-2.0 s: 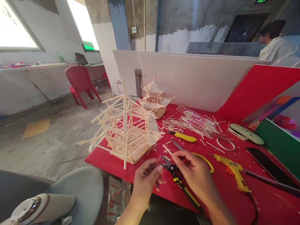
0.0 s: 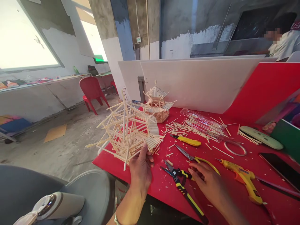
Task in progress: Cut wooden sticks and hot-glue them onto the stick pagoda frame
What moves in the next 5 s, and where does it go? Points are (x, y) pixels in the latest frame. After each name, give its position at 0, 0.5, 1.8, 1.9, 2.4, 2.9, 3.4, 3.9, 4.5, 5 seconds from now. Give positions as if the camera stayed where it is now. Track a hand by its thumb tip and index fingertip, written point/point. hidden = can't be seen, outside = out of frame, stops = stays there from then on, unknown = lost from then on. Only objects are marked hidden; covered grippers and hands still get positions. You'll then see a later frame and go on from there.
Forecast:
short wooden stick: (146, 143) (146, 142) (146, 142) (146, 142) (145, 143) (146, 144) (146, 143) (146, 144) (153, 163) (173, 168)
left hand: (148, 144)/(147, 150) (148, 143)/(147, 150) (147, 143)/(148, 150) (147, 143)/(148, 150) (148, 144)/(147, 149) (148, 144)/(147, 148) (147, 144)/(148, 148) (147, 145)/(147, 150) (154, 162)/(155, 159) (176, 172)/(176, 172)
right hand: (191, 168)/(189, 166) (192, 170)/(190, 167) (151, 139)/(147, 138) (149, 137)/(147, 138) (148, 138)/(144, 137) (148, 138)/(144, 138) (146, 139)/(144, 138) (144, 140)/(143, 139) (150, 152)/(146, 150) (174, 166)/(171, 163)

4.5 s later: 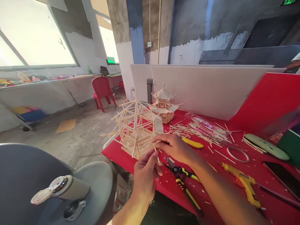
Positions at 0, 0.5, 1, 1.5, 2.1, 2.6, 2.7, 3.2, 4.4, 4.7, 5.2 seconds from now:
short wooden stick: (157, 153) (174, 160) (178, 161) (174, 156) (177, 160) (181, 163) (179, 161) (188, 170) (186, 168) (186, 168) (178, 164)
scissors with red and yellow handles: (211, 167) (211, 167) (211, 167) (199, 154) (193, 172) (195, 176) (194, 177) (198, 182) (195, 179) (196, 180) (191, 174)
left hand: (159, 152)/(158, 151) (177, 162)/(177, 164) (180, 163)/(180, 165) (175, 157)/(176, 160) (176, 162)/(178, 163) (179, 165)/(180, 172) (179, 164)/(181, 172) (186, 172)/(194, 179) (187, 169)/(184, 181) (188, 170)/(185, 183) (177, 162)/(176, 169)
right hand: (155, 144)/(151, 143) (176, 158)/(173, 157) (192, 161)/(188, 155) (202, 167)/(200, 149) (189, 186)/(185, 165) (192, 186)/(185, 168) (193, 187)/(185, 169) (197, 195)/(189, 173) (198, 194)/(188, 170) (200, 194)/(188, 174) (191, 190)/(185, 168)

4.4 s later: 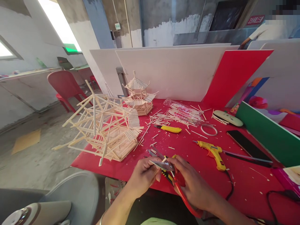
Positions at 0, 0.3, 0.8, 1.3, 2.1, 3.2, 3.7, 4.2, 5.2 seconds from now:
short wooden stick: (163, 162) (163, 162) (156, 158) (147, 156) (154, 174) (134, 159) (146, 152) (146, 155) (147, 157)
scissors with red and yellow handles: (172, 169) (174, 170) (168, 165) (174, 145) (170, 144) stops
black and yellow pliers: (166, 174) (166, 174) (166, 174) (166, 174) (166, 174) (160, 164) (162, 166) (164, 171) (157, 174)
left hand: (163, 163)/(162, 175) (164, 164)/(163, 176) (154, 157)/(155, 164) (148, 159)/(151, 159) (154, 172)/(156, 181) (136, 161)/(138, 163) (148, 152)/(149, 156) (149, 154)/(148, 165) (148, 157)/(149, 165)
right hand: (178, 181)/(167, 161) (179, 181)/(167, 165) (171, 180)/(165, 159) (170, 150)/(173, 139) (154, 172)/(160, 175) (163, 170)/(164, 162) (174, 172)/(160, 170) (172, 188)/(159, 168) (172, 195)/(154, 173)

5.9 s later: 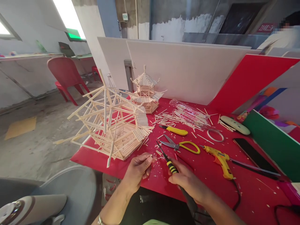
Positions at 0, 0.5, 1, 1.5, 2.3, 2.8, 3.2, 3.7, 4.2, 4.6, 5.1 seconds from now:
short wooden stick: (152, 157) (155, 155) (158, 154) (156, 160) (153, 164) (159, 164) (156, 166) (156, 167) (159, 165) (156, 162) (147, 160)
scissors with red and yellow handles: (180, 147) (179, 146) (186, 137) (180, 172) (181, 172) (182, 175) (184, 175) (184, 177) (183, 176) (195, 159) (197, 162)
black and yellow pliers: (172, 167) (161, 158) stops
left hand: (153, 158)/(155, 162) (155, 155)/(155, 156) (160, 156)/(159, 155) (163, 160)/(164, 161) (159, 163)/(161, 171) (161, 163)/(160, 173) (160, 162)/(160, 170) (160, 164)/(159, 173) (161, 163)/(160, 169) (157, 159)/(159, 158) (147, 155)/(144, 157)
right hand: (170, 176)/(166, 159) (181, 157)/(180, 143) (186, 147)/(187, 129) (174, 189)/(173, 162) (181, 183)/(170, 161) (180, 182)/(169, 163) (183, 184)/(170, 163) (183, 187)/(169, 165) (180, 184)/(169, 164) (189, 163)/(189, 153) (197, 161)/(196, 155)

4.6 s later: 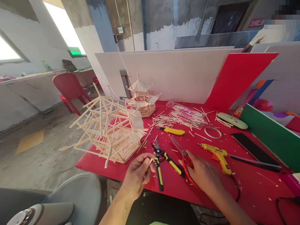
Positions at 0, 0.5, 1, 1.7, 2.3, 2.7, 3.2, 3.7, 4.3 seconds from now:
short wooden stick: (151, 161) (141, 160) (131, 154) (130, 142) (129, 145) stops
scissors with red and yellow handles: (185, 156) (184, 158) (183, 166) stops
yellow hot glue gun: (219, 154) (219, 154) (219, 151) (145, 131) (136, 131) (133, 132) (138, 138) stops
left hand: (151, 159)/(154, 158) (141, 155)/(139, 158) (132, 153)/(130, 154) (131, 144)/(133, 146) (131, 146)/(132, 148) stops
right hand: (186, 162)/(186, 152) (193, 158)/(192, 154) (218, 158)/(219, 159) (148, 138)/(156, 132) (148, 136)/(149, 133) (146, 137)/(148, 134) (150, 142)/(154, 138) stops

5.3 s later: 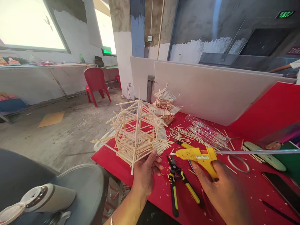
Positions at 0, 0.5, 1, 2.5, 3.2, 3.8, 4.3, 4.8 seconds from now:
yellow hot glue gun: (202, 157) (219, 157) hidden (227, 177) stops
left hand: (158, 150)/(157, 156) (155, 149)/(156, 157) (159, 149)/(155, 152) (158, 148)/(155, 153) (158, 151)/(161, 158) (151, 174)/(150, 170) (140, 173)/(139, 167) (157, 175)/(154, 172)
right hand: (194, 165)/(202, 163) (214, 164)/(216, 166) unknown

